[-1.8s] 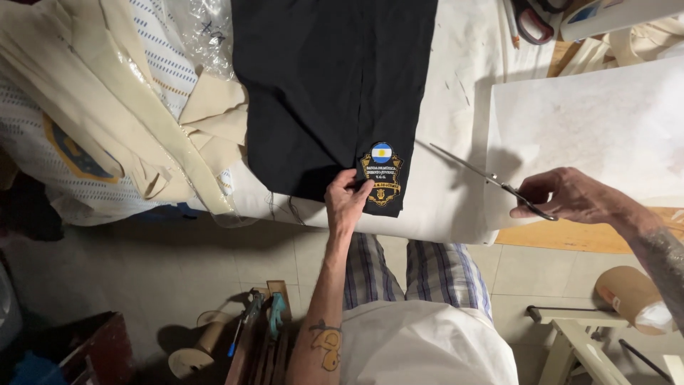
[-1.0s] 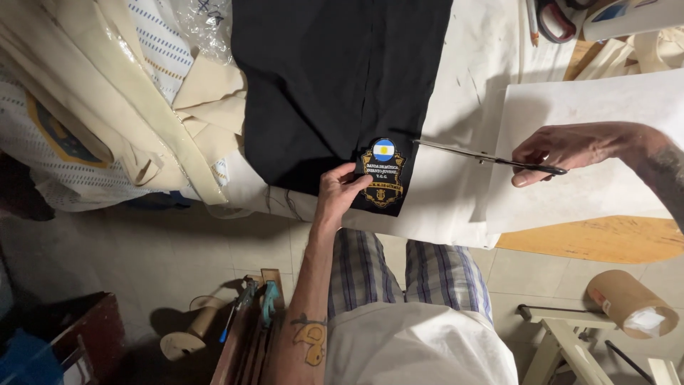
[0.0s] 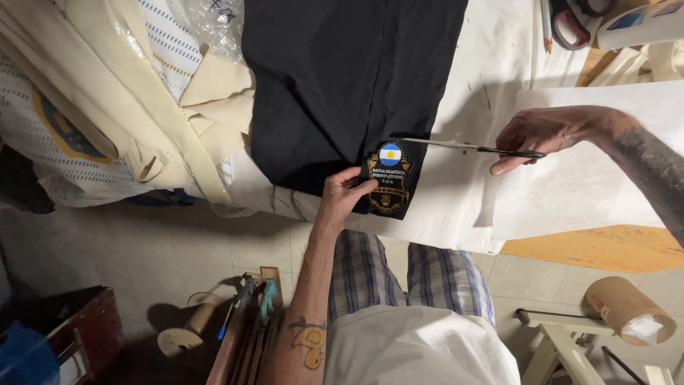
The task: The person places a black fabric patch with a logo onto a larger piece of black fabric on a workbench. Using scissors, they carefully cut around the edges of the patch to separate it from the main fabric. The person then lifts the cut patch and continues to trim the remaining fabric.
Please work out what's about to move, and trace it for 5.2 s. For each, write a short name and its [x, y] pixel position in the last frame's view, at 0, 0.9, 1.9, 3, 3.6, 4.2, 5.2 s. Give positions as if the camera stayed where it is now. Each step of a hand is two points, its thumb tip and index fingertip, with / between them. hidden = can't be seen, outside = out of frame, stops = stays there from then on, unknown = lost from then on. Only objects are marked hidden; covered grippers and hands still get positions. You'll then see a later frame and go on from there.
large metal scissors with black handles: [470, 148] [463, 151] [460, 155] [463, 159] [460, 161] [467, 166] [470, 161]
left hand: [377, 184]/[374, 170] [377, 184]/[373, 171] [375, 184]/[370, 172] [374, 194]/[370, 174] [383, 186]/[386, 170] [384, 192]/[395, 169] [386, 191]/[397, 169]
right hand: [494, 173]/[530, 159] [487, 179]/[522, 162] [482, 184]/[518, 161] [486, 189]/[522, 171] [483, 192]/[518, 173] [490, 196]/[525, 179] [492, 190]/[529, 174]

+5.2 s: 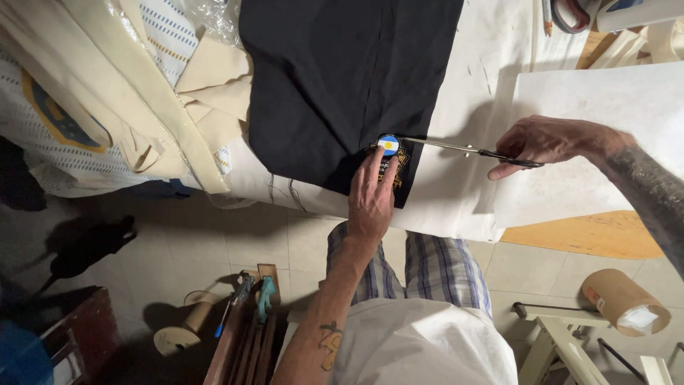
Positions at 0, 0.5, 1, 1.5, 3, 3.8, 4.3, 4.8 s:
large metal scissors with black handles: [468, 150] [472, 152] [475, 151] [476, 149] [453, 142] [456, 142] [441, 137] [441, 138]
black and gold patch with flag logo: [389, 163] [394, 160] [451, 188] [440, 185] stops
left hand: [384, 181]/[395, 158] [411, 175]/[382, 142] [457, 201]/[462, 200] [412, 149]/[422, 146] [418, 142]/[418, 149] stops
right hand: [490, 178]/[527, 162] [491, 180]/[528, 162] [496, 180]/[531, 161] [501, 178]/[537, 151] [479, 167]/[501, 161] [478, 168]/[505, 156] [469, 157]/[481, 158] [466, 162]/[492, 151]

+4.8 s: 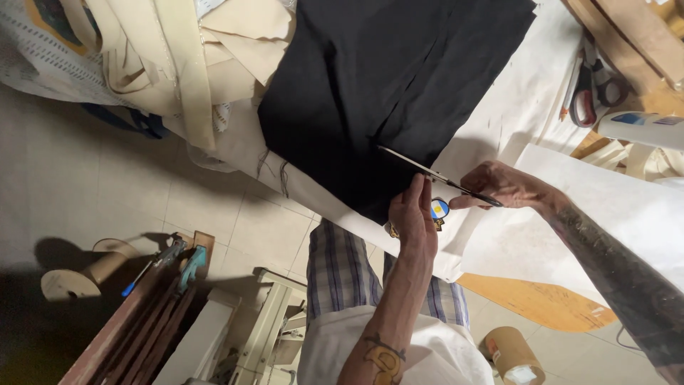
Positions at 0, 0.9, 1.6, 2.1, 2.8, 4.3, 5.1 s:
large metal scissors with black handles: [438, 176] [429, 171] [452, 213] [420, 205] [410, 188] [462, 190] [456, 189]
small black fabric piece: hidden hidden [387, 182] [361, 179] [361, 187] [395, 294] outside
left hand: [420, 174]/[414, 176] [432, 177]/[417, 177] [410, 221]/[380, 202] [365, 204]/[348, 188] [366, 208]/[350, 192] [382, 301]/[405, 296] outside
right hand: [453, 205]/[477, 204] [441, 192]/[467, 190] [451, 255]/[463, 257] [422, 238]/[437, 247] [410, 219]/[428, 228] [453, 228]/[466, 221] outside

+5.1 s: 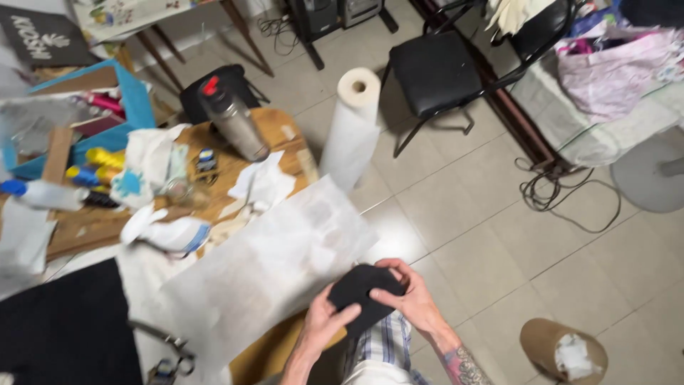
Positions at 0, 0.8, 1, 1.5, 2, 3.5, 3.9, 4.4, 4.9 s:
large black fabric: [66, 329] [66, 329] [66, 329] [66, 329] [69, 350] [54, 340] [56, 342] [76, 335] [69, 338]
small black fabric piece: [363, 296] [449, 21] [431, 78] [358, 271] [329, 325] hidden hidden hidden hidden
left hand: [357, 307]/[350, 282] [426, 11]/[422, 1] [433, 66]/[427, 58] outside outside [77, 361]/[75, 352] [85, 350]/[82, 330] [87, 331]/[94, 318] [86, 330]/[90, 317]
right hand: [371, 293]/[375, 270] [465, 45]/[439, 17] [441, 101]/[407, 98] [361, 280]/[358, 281] [314, 358]/[312, 353] [102, 366]/[112, 344] outside outside [103, 365]/[108, 351]

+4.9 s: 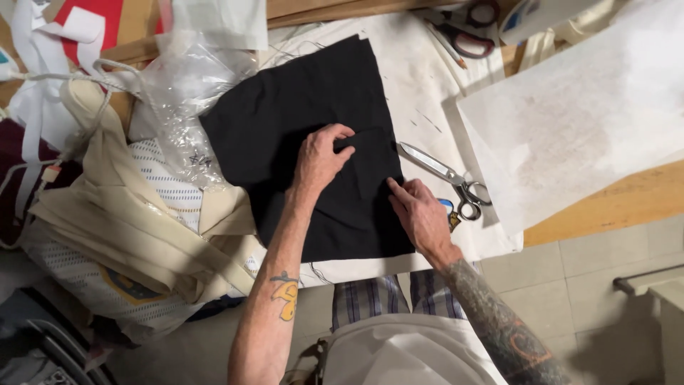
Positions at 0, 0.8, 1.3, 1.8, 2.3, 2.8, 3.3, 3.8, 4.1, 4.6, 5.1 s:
large metal scissors with black handles: [451, 178] [455, 181] [466, 187] [502, 199] [466, 213] [421, 183] [426, 184] [392, 172] [388, 171] [388, 171] [393, 174]
left hand: [352, 149]/[354, 132] [362, 178]/[346, 177] [370, 186]/[360, 186] [370, 190]/[363, 198] [335, 223]/[331, 222] [341, 223]/[341, 221] [339, 224]/[334, 220] [342, 225]/[337, 222] [345, 226]/[340, 222] stops
right hand: [392, 198]/[390, 182] [468, 216]/[472, 200] [485, 238]/[479, 227] [520, 249]/[515, 241] [493, 250]/[493, 247] [447, 203]/[468, 200] [451, 201]/[471, 200] [408, 194]/[435, 187] [401, 190]/[431, 182] [402, 190]/[431, 181] [412, 194]/[440, 185]

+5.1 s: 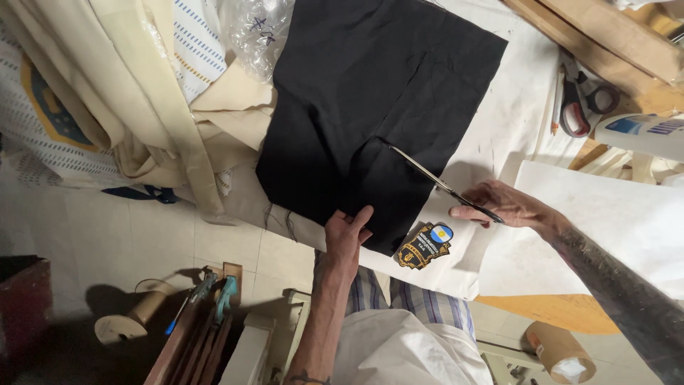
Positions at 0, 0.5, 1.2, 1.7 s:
large metal scissors with black handles: [442, 186] [441, 188] [427, 171] [425, 172]
right hand: [450, 215]/[477, 222] [451, 218]/[475, 224] [432, 196]/[456, 204] [437, 203]/[467, 207]

